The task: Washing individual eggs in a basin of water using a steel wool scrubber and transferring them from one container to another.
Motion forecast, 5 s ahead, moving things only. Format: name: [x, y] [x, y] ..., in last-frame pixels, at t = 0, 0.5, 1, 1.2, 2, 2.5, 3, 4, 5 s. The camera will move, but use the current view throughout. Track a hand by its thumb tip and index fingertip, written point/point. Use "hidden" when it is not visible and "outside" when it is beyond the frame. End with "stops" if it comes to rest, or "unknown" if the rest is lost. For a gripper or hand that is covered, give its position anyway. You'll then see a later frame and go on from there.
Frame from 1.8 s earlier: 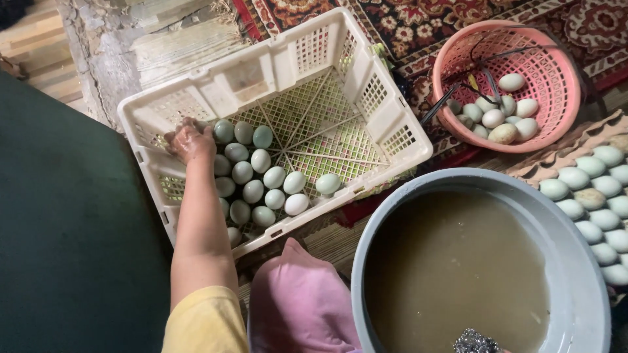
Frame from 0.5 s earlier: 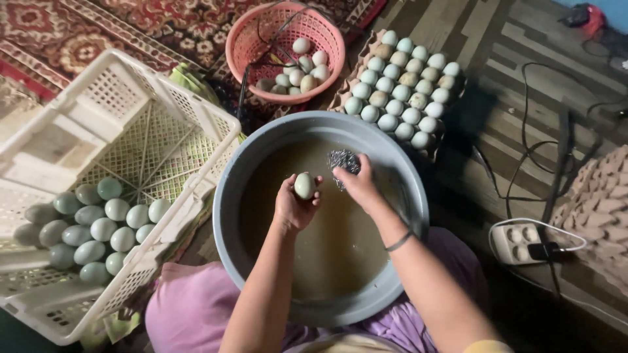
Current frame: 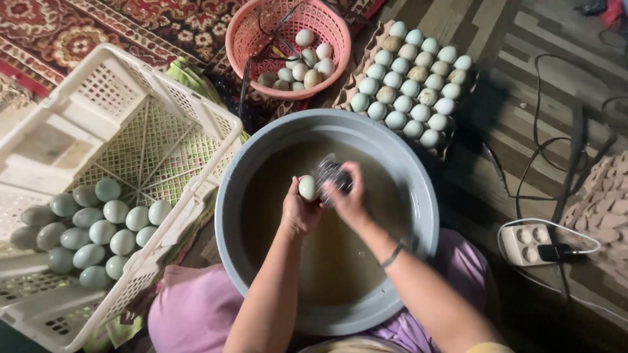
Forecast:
steel wool scrubber: [334, 177] [336, 168] [319, 183] [322, 182] [333, 166] [338, 163] [322, 175] [325, 175] [317, 179]
pale green egg: [308, 187] [324, 196] [323, 196] [322, 196] [320, 195] [316, 188] [312, 193] [312, 193] [306, 192]
left hand: [298, 177]/[309, 178] [310, 178]/[323, 184] [313, 175]/[320, 183] [308, 178]/[315, 186] [313, 179]/[320, 187] [303, 170]/[315, 180] [303, 174]/[319, 177] [307, 180]/[321, 185] [303, 182]/[316, 186]
right hand: [324, 184]/[341, 168] [323, 175]/[342, 162] [310, 192]/[330, 170] [314, 191]/[334, 168] [323, 174]/[342, 156] [331, 173]/[347, 149] [312, 183]/[329, 163] [315, 186]/[333, 163] [310, 194]/[329, 165]

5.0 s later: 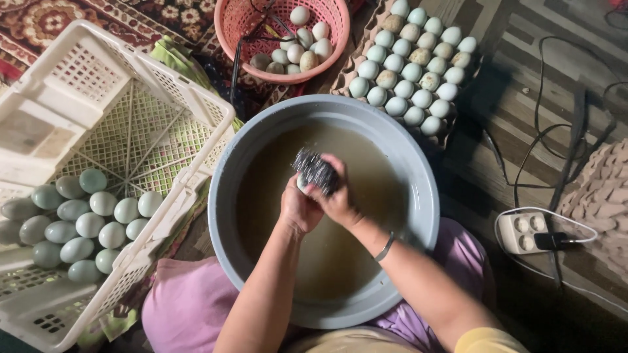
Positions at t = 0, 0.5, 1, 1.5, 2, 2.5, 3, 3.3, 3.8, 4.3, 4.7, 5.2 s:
steel wool scrubber: [316, 171] [314, 177] [323, 166] [334, 159] [328, 165] [331, 158] [322, 165] [322, 163] [318, 172] [331, 161] [320, 171] [340, 163]
left hand: [302, 173]/[315, 178] [304, 170]/[315, 175] [297, 169]/[315, 176] [290, 162]/[304, 167] [301, 168]/[313, 172] [303, 170]/[310, 172] [299, 171]/[310, 173] [300, 167]/[312, 172] [296, 171]/[313, 171] [305, 169]/[316, 172] [303, 167]/[316, 170] [298, 161]/[311, 164]
right hand: [309, 186]/[329, 155] [305, 194]/[325, 160] [320, 167]/[341, 140] [322, 169]/[337, 149] [309, 164]/[329, 160] [323, 159]/[329, 156] [316, 175]/[333, 156] [316, 175]/[334, 155] [314, 177]/[327, 159] [319, 169]/[336, 155] [312, 181]/[332, 159] [331, 167]/[344, 150]

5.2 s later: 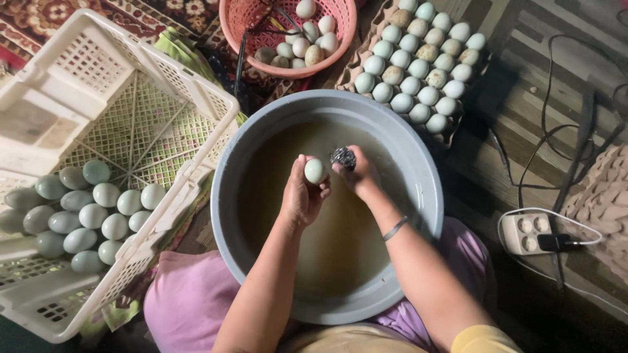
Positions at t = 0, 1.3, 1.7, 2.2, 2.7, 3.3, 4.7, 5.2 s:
steel wool scrubber: [343, 159] [330, 167] [329, 156] [342, 149] [340, 157] [337, 150] [325, 163] [339, 158]
pale green egg: [315, 171] hidden [325, 183] [324, 181] [307, 177] [324, 181] hidden [318, 177]
left hand: [302, 156]/[315, 159] [312, 167]/[319, 166] [312, 168]/[322, 162] [314, 163]/[326, 162] [296, 164]/[309, 171] [313, 165]/[323, 172] [311, 165]/[322, 171] [309, 161]/[335, 171]
right hand: [334, 163]/[348, 146] [320, 160]/[330, 159] [321, 168]/[334, 146] [326, 156]/[343, 142] [326, 167]/[348, 152] [323, 159]/[341, 149] [313, 174]/[335, 157] [327, 168]/[347, 145]

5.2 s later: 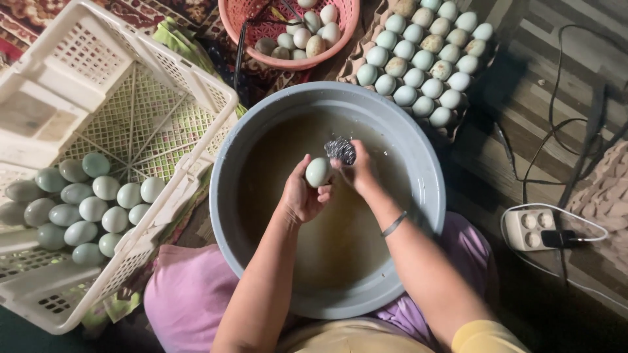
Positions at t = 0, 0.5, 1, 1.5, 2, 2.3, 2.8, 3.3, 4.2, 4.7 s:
steel wool scrubber: [341, 152] [335, 154] [338, 145] [340, 142] [344, 146] [331, 149] [321, 164] [344, 154] [335, 145] [327, 151]
left hand: [309, 155]/[335, 166] [313, 162]/[325, 171] [314, 160]/[324, 166] [316, 163]/[325, 163] [296, 156]/[311, 163] [314, 157]/[328, 163] [309, 160]/[326, 163] [301, 153]/[315, 163] [314, 162]/[323, 169] [316, 160]/[322, 163]
right hand: [328, 162]/[349, 139] [320, 162]/[329, 153] [324, 156]/[338, 147] [329, 150]/[353, 136] [329, 155]/[352, 143] [320, 154]/[335, 149] [314, 172]/[332, 159] [344, 167]/[350, 144] [320, 154]/[334, 146] [320, 162]/[334, 150]

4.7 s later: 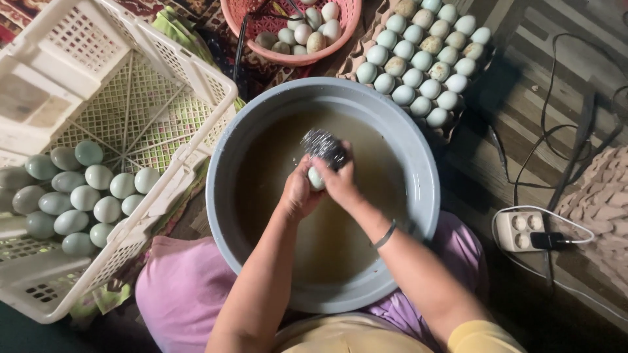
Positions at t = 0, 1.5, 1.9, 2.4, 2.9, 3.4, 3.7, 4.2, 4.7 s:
steel wool scrubber: [325, 149] [346, 153] [352, 159] [361, 167] [369, 174] [372, 185] [375, 188] [375, 183] [357, 169]
pale green egg: [317, 176] hidden hidden hidden hidden [57, 98] [67, 131] hidden hidden
pale green egg: hidden hidden hidden hidden [380, 157] [383, 168] [385, 172] [385, 168] [358, 170]
left hand: [313, 158]/[319, 160] [326, 189]/[315, 175] [327, 204]/[322, 201] [319, 196]/[317, 191] [306, 163]/[306, 145] [77, 95]/[71, 104] [90, 129]/[65, 126] [74, 119]/[38, 101] [318, 146]/[323, 150]
right hand: [317, 160]/[332, 148] [348, 168]/[352, 143] [354, 172]/[353, 155] [347, 164]/[348, 134] [366, 186]/[373, 166] [369, 197]/[375, 179] [373, 200]/[376, 181] [369, 195]/[376, 179] [352, 168]/[348, 162]

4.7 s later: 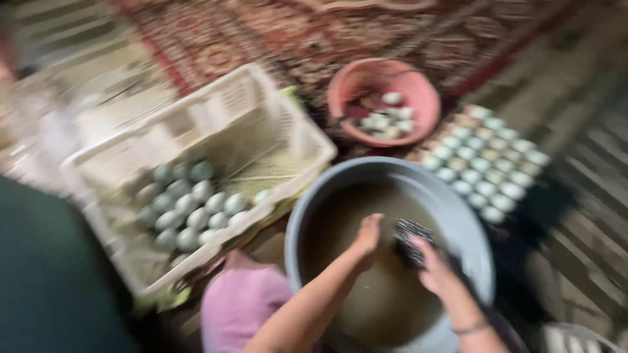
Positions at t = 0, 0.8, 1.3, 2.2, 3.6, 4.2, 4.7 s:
steel wool scrubber: [412, 242] [392, 247] [389, 239] [392, 234] [397, 237] [402, 236] [400, 231]
pale green egg: [408, 244] [363, 233] [377, 255] [379, 257] [370, 252] [376, 256] [376, 259]
left hand: [382, 213]/[383, 218] [357, 223]/[371, 228] [370, 237]/[384, 243] [372, 236]/[384, 245] [370, 237]/[380, 245] [369, 235]/[377, 243] [371, 239]/[379, 248]
right hand: [408, 240]/[403, 234] [401, 266]/[392, 234] [380, 243]/[398, 230] [385, 242]/[405, 229] [382, 243]/[401, 237] [384, 241]/[399, 235] [388, 239]/[403, 231]

